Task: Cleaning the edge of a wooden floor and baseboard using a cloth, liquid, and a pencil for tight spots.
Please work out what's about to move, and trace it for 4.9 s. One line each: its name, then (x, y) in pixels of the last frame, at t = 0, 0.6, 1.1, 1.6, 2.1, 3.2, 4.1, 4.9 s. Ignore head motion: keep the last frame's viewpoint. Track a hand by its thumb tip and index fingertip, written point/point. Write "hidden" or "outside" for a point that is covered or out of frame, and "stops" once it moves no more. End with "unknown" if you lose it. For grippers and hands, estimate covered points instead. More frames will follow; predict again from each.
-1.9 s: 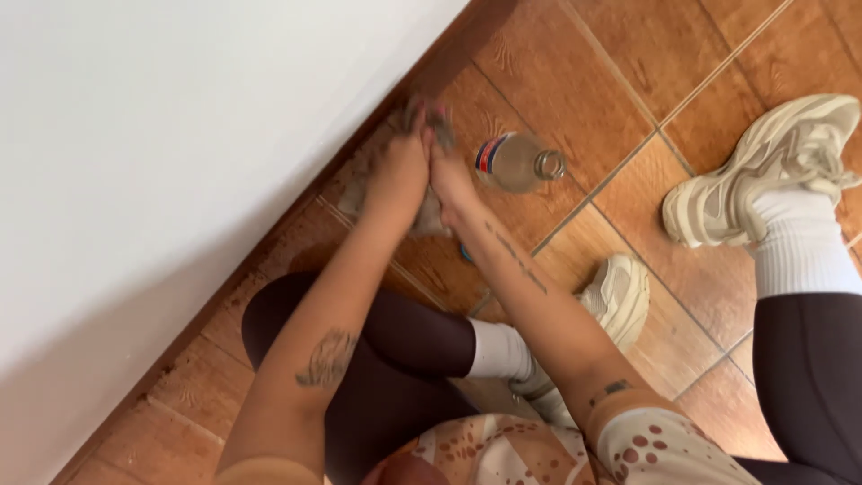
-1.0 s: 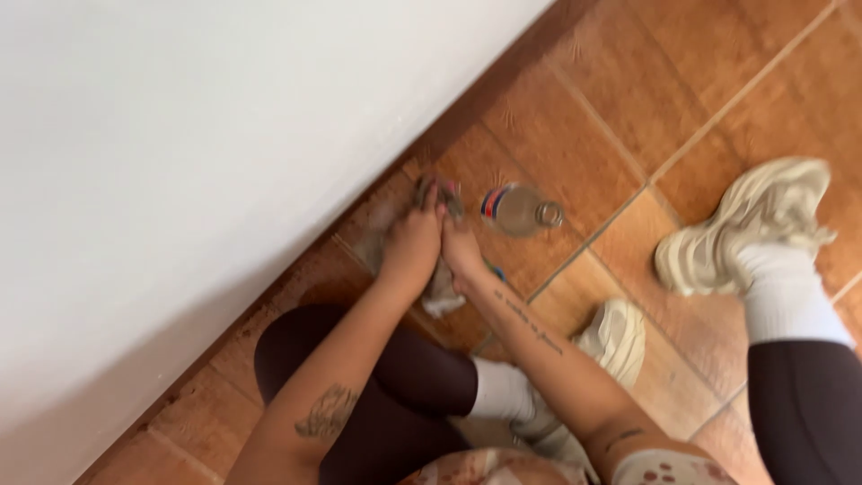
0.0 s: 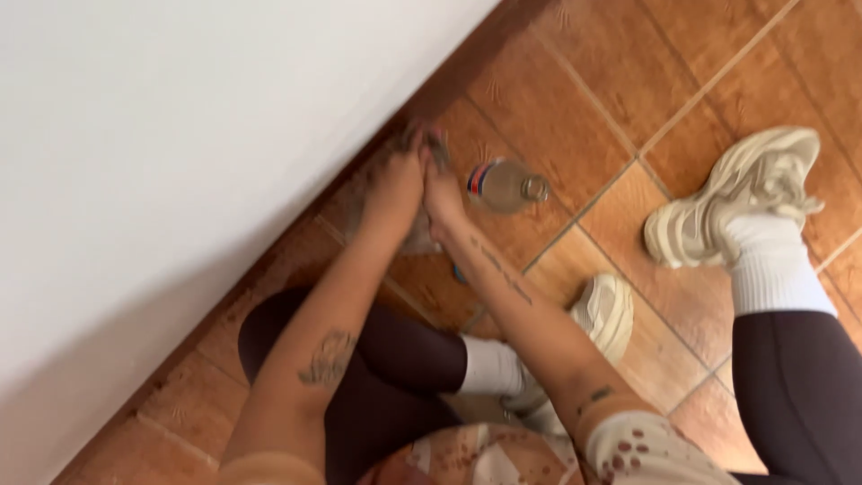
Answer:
grey-beige cleaning cloth: (411, 191) (419, 211) (421, 219) (413, 181) (408, 196) (440, 247) (470, 247) (468, 246)
left hand: (427, 156)/(418, 128) (428, 173)/(418, 148) (428, 168)/(419, 140) (424, 145)/(413, 128) (423, 150)/(413, 129) (444, 224)/(432, 198) (464, 215)/(438, 206) (449, 213)/(453, 188)
right hand: (430, 151)/(425, 136) (431, 172)/(418, 186) (430, 168)/(421, 181) (427, 146)/(409, 157) (428, 157)/(410, 164) (451, 224)/(434, 233) (473, 257)/(474, 233) (470, 197)/(517, 170)

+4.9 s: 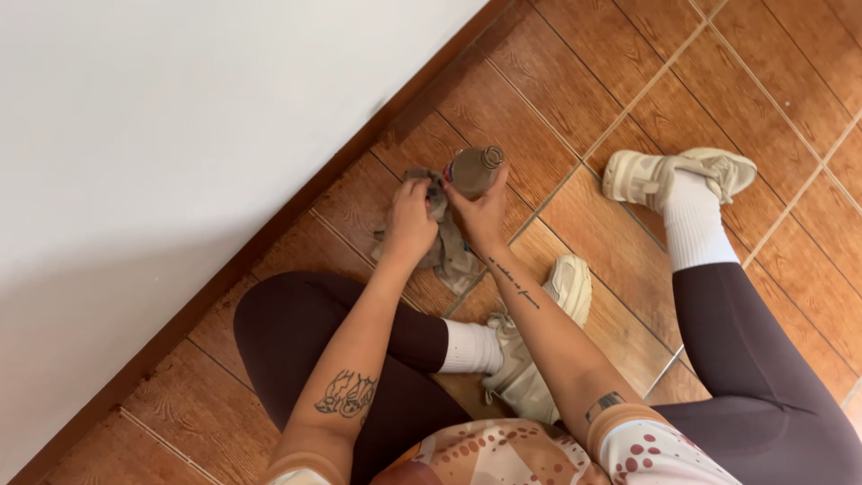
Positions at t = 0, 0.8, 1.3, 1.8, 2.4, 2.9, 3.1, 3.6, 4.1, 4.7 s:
grey-beige cleaning cloth: (442, 232) (441, 234) (440, 233) (439, 233) (434, 227) (430, 220) (433, 220) (411, 217) (408, 235) (406, 237)
clear bottle with red and blue label: (473, 171) (447, 141) (443, 138) (443, 134) (487, 127) (495, 138) stops
left hand: (424, 202)/(427, 179) (423, 215)/(428, 185) (421, 216)/(428, 185) (420, 216)/(426, 185) (417, 205)/(420, 180) (417, 207)/(418, 175) (429, 224)/(422, 175) (392, 175)/(380, 169) (392, 190)/(390, 171) (400, 185)/(392, 170)
right hand: (443, 185)/(483, 161) (452, 171)/(475, 122) (457, 171)/(473, 118) (458, 166)/(470, 116) (464, 145)/(504, 117) (469, 152)/(523, 128) (459, 205)/(465, 193) (425, 232)/(427, 220) (410, 236)/(418, 216) (408, 252)/(423, 235)

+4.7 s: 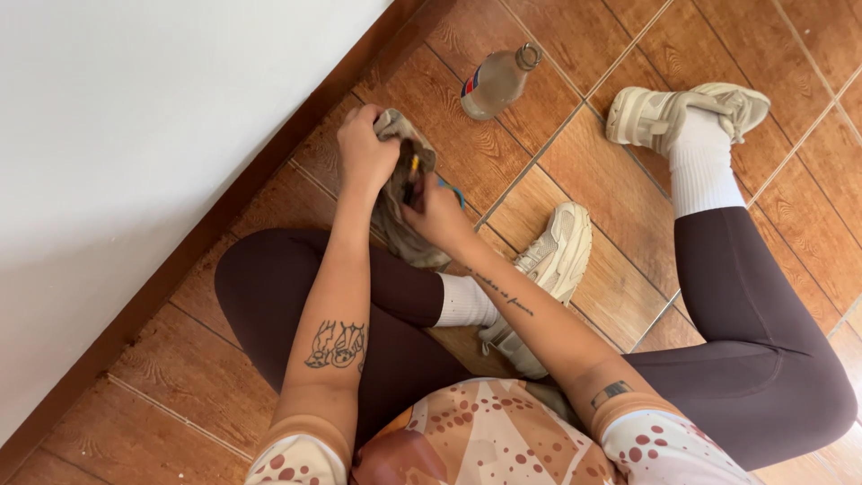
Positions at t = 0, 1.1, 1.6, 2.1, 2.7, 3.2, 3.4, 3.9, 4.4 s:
grey-beige cleaning cloth: (401, 191) (409, 180) (433, 183) (442, 168) (396, 161) (411, 173) (414, 177) (411, 157) (402, 167)
black pencil with yellow tip: (412, 185) (456, 150) (494, 141) (498, 111) (443, 169) (408, 157) (415, 153) (406, 140) (401, 131)
left hand: (393, 134)/(382, 117) (406, 173)/(405, 163) (450, 169)/(439, 153) (433, 134)/(428, 122) (444, 156)/(441, 165) (405, 136)/(407, 141) (408, 127)/(409, 131) (411, 131)/(415, 127) (413, 130)/(402, 129)
right hand: (404, 207)/(420, 189) (453, 165)/(445, 164) (495, 145)/(487, 153) (492, 123)/(494, 128) (443, 187)/(448, 178) (464, 180)/(468, 174) (469, 187)/(472, 178) (427, 178)/(435, 137) (428, 163)/(435, 168)

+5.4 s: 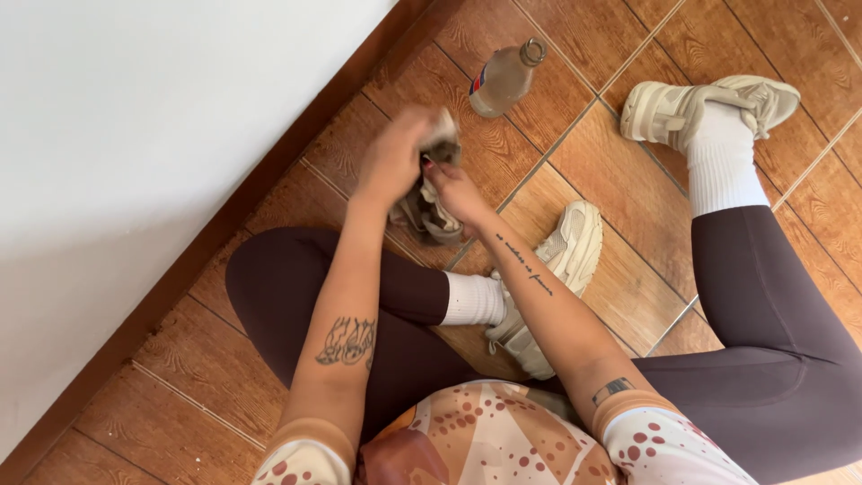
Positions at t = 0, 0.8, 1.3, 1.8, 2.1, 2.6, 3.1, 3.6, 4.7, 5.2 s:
grey-beige cleaning cloth: (431, 182) (426, 162) (423, 140) (411, 116) (412, 117) (427, 139) (426, 134) (418, 124) (413, 151) (408, 126)
left hand: (410, 138)/(431, 107) (414, 116)/(391, 120) (417, 97)/(417, 79) (402, 69)/(406, 58) (405, 71)/(406, 56) (418, 110)/(418, 101) (423, 120)/(400, 106) (421, 112)/(429, 122) (398, 102)/(403, 101) (395, 85)/(396, 93)
right hand: (427, 165)/(419, 176) (421, 123)/(405, 132) (423, 105)/(408, 114) (414, 87)/(395, 94) (413, 92)/(396, 108) (425, 116)/(410, 118) (436, 136)/(441, 129) (430, 137)/(430, 127) (413, 106)/(432, 109) (409, 92)/(422, 84)

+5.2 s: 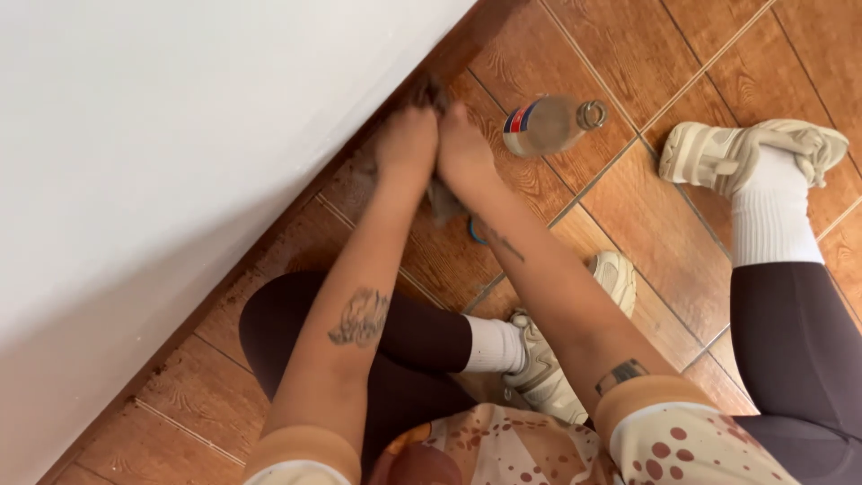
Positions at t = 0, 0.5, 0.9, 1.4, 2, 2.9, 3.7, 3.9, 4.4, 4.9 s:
grey-beige cleaning cloth: (434, 155) (457, 193) (436, 197) (428, 179) (432, 179) (431, 185) (437, 157) (428, 192) stops
left hand: (426, 116)/(425, 123) (446, 144)/(421, 126) (435, 145)/(420, 121) (429, 143)/(416, 116) (425, 143)/(407, 142) (425, 137)/(412, 170) (432, 134)/(423, 157) (423, 181)/(419, 164) (410, 176)/(400, 143) (404, 185)/(403, 164)
right hand: (441, 126)/(455, 118) (462, 172)/(453, 169) (441, 154)/(429, 156) (433, 146)/(424, 146) (427, 139)/(420, 152) (424, 138)/(415, 154) (434, 133)/(435, 149) (422, 162)/(420, 154) (414, 148)/(427, 157) (412, 158)/(419, 163)

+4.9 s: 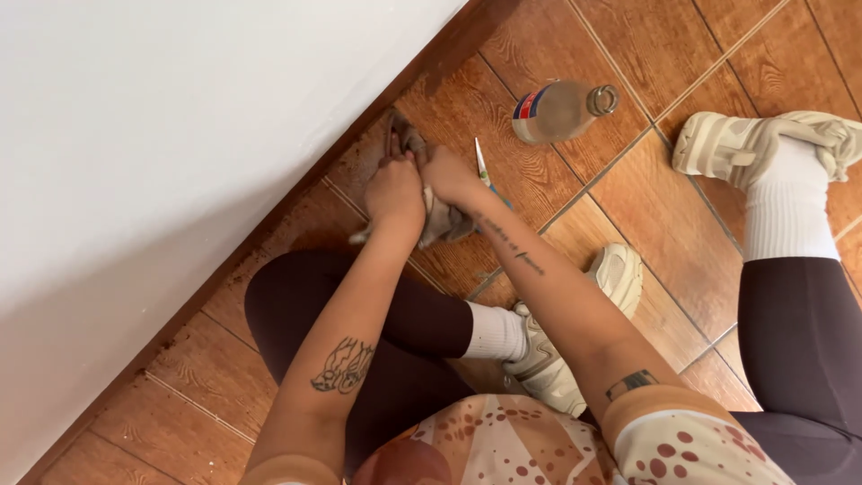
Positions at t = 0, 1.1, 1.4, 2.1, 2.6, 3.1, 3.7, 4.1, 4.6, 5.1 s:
grey-beige cleaning cloth: (424, 186) (423, 180) (421, 170) (420, 153) (423, 162) (418, 158) (423, 156) (427, 160) (422, 158) (423, 175)
left hand: (403, 180)/(402, 160) (406, 154)/(409, 109) (404, 160)/(404, 109) (406, 151)/(399, 111) (410, 173)/(405, 134) (409, 157)/(406, 116) (415, 165)/(399, 120) (421, 167)/(401, 126) (415, 169)/(405, 159) (416, 176)/(400, 156)
right hand: (412, 153)/(419, 158) (432, 151)/(432, 104) (430, 147)/(432, 99) (428, 134)/(439, 100) (423, 137)/(427, 99) (421, 133)/(429, 100) (418, 130)/(423, 101) (416, 131)/(426, 100) (415, 132)/(427, 101) (421, 147)/(412, 107)

